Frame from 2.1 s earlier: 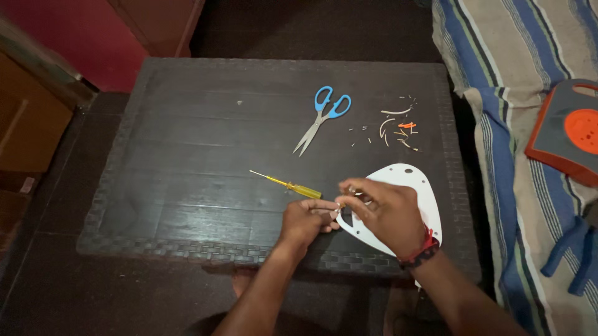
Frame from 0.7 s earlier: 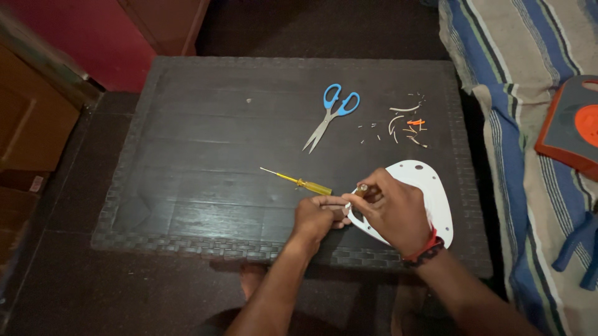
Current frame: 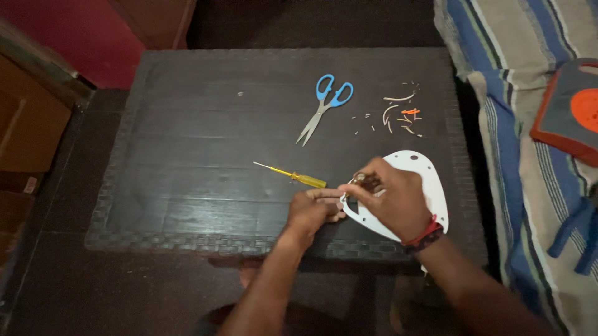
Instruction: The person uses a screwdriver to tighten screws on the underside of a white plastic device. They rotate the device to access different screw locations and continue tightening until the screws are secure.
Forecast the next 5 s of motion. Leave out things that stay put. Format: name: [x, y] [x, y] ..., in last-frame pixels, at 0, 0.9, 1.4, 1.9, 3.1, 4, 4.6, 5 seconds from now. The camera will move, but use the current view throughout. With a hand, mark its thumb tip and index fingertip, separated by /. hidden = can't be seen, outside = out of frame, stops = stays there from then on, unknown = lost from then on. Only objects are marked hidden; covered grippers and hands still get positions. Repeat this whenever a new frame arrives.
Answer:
white plastic extension reel: [398, 195] [399, 195] [395, 194] [395, 195] [394, 195] [396, 196] [386, 199] [365, 200]
amber tester screwdriver: [357, 181] [350, 183] [356, 178] [352, 180] [351, 182] [354, 184] [374, 178] [404, 151]
left hand: [338, 203]/[342, 194] [337, 203]/[340, 196] [335, 205]/[340, 194] [334, 204]/[338, 196] [335, 205]/[337, 196] [343, 210]/[343, 192] [345, 206]/[346, 192] [319, 196]/[315, 191]
right hand: [342, 189]/[359, 175] [348, 190]/[339, 163] [345, 180]/[350, 174] [341, 189]/[351, 177] [337, 187]/[343, 170] [336, 186]/[348, 178] [368, 166]/[386, 174] [421, 168]/[426, 155]

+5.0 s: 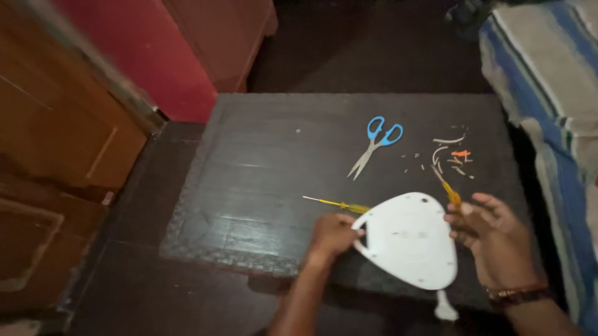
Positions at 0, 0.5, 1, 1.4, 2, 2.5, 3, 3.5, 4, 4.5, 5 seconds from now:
white plastic extension reel: [408, 239] [378, 231] [383, 234] [388, 232] [410, 243] [434, 255] [435, 251] stops
amber tester screwdriver: [450, 193] [434, 193] [419, 180] [413, 182] [451, 181] [466, 215] [435, 204] [423, 208] [423, 209] [426, 198] [424, 198]
left hand: [362, 231]/[358, 226] [357, 207]/[346, 187] [403, 228]/[367, 194] [406, 225]/[370, 193] [405, 217]/[370, 214] [415, 226]/[414, 218] [415, 235]/[418, 223] [411, 232]/[414, 220] [411, 231]/[411, 221] [404, 228]/[400, 223] [398, 229]/[393, 221]
right hand: [468, 211]/[473, 199] [422, 198]/[430, 194] [413, 181]/[409, 167] [407, 183]/[409, 176] [431, 183]/[432, 183] [440, 217]/[439, 216] [425, 209]/[416, 201] [416, 216]/[409, 211] [414, 216]/[410, 211] [417, 203]/[413, 198] [420, 202]/[417, 196]

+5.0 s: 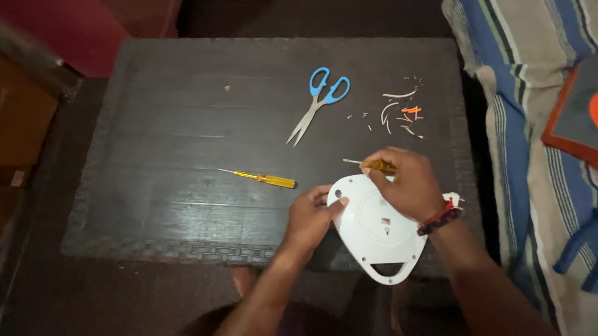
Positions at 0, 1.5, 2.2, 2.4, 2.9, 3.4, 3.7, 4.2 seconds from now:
amber tester screwdriver: [374, 165] [377, 164] [371, 167] [368, 166] [376, 163] [389, 165] [391, 171] [371, 190]
left hand: [345, 201]/[341, 191] [336, 196]/[320, 189] [307, 177]/[311, 173] [312, 172]/[313, 172] [344, 174]/[330, 158] [321, 178]/[330, 169] [362, 214]/[340, 194] [354, 209]/[350, 205]
right hand: [369, 171]/[365, 164] [370, 165]/[369, 157] [362, 166]/[361, 158] [357, 161]/[357, 157] [351, 174]/[349, 169] [360, 176]/[358, 171] [369, 183]/[364, 178] [362, 196]/[349, 188]

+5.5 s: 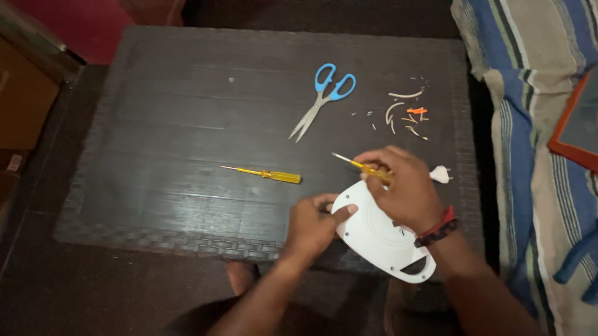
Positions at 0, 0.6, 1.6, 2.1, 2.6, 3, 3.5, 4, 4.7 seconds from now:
white plastic extension reel: [385, 231] [403, 220] [412, 229] [419, 231] [415, 233] stops
amber tester screwdriver: [366, 168] [325, 158] [349, 175] stops
long yellow screwdriver: [266, 174] [266, 174] [507, 205] [454, 201] [440, 188] [421, 189] [422, 193] [424, 193] [421, 200]
left hand: [355, 206]/[349, 201] [360, 206]/[352, 199] [372, 206]/[371, 191] [372, 207]/[373, 195] stops
right hand: [366, 175]/[358, 159] [328, 165]/[322, 156] [569, 163]/[531, 156] [423, 177]/[444, 141] [403, 178]/[428, 132] [393, 181]/[399, 140] [392, 175]/[396, 148] [398, 172]/[406, 144] [390, 187]/[391, 155]

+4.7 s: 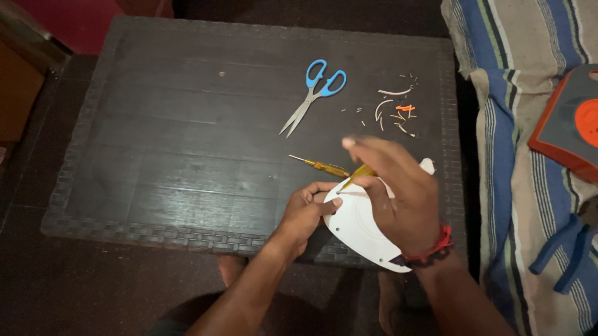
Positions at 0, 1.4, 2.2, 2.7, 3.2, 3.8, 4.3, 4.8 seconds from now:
white plastic extension reel: [377, 217] [377, 204] [365, 194] [362, 194] [370, 201] [377, 218] stops
long yellow screwdriver: [359, 175] [454, 165] hidden hidden [419, 165] [391, 182] [370, 187] [342, 185]
left hand: [340, 199]/[343, 189] [337, 194]/[340, 176] [306, 164]/[325, 151] [296, 157]/[333, 144] [336, 193]/[338, 158] [351, 213]/[350, 180] stops
right hand: [350, 173]/[350, 142] [474, 145]/[462, 127] [400, 174]/[386, 157] [402, 173]/[377, 160] [406, 180]/[391, 164] [383, 179]/[390, 145] [356, 189]/[375, 143] [344, 178]/[336, 149]

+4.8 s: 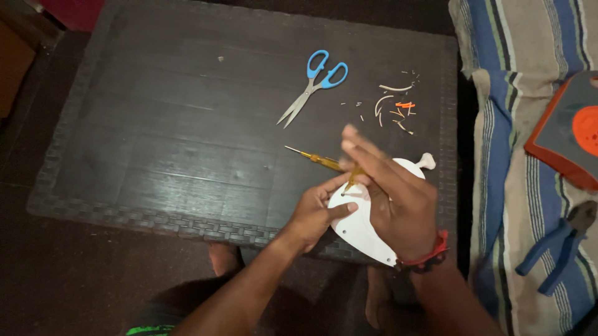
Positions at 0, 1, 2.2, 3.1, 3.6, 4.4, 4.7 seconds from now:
long yellow screwdriver: [354, 177] [354, 184] [375, 179] [381, 177] [369, 179] [380, 179] [370, 180]
left hand: [356, 207]/[357, 174] [357, 201]/[359, 186] [363, 204]/[363, 172] [364, 204]/[370, 181] [358, 205]/[364, 180] [362, 203]/[365, 176] [364, 202]/[367, 177]
right hand: [355, 171]/[350, 140] [347, 193]/[348, 170] [366, 181]/[383, 165] [366, 173]/[379, 141] [350, 179]/[371, 162] [362, 174]/[387, 153] [378, 186]/[363, 147]

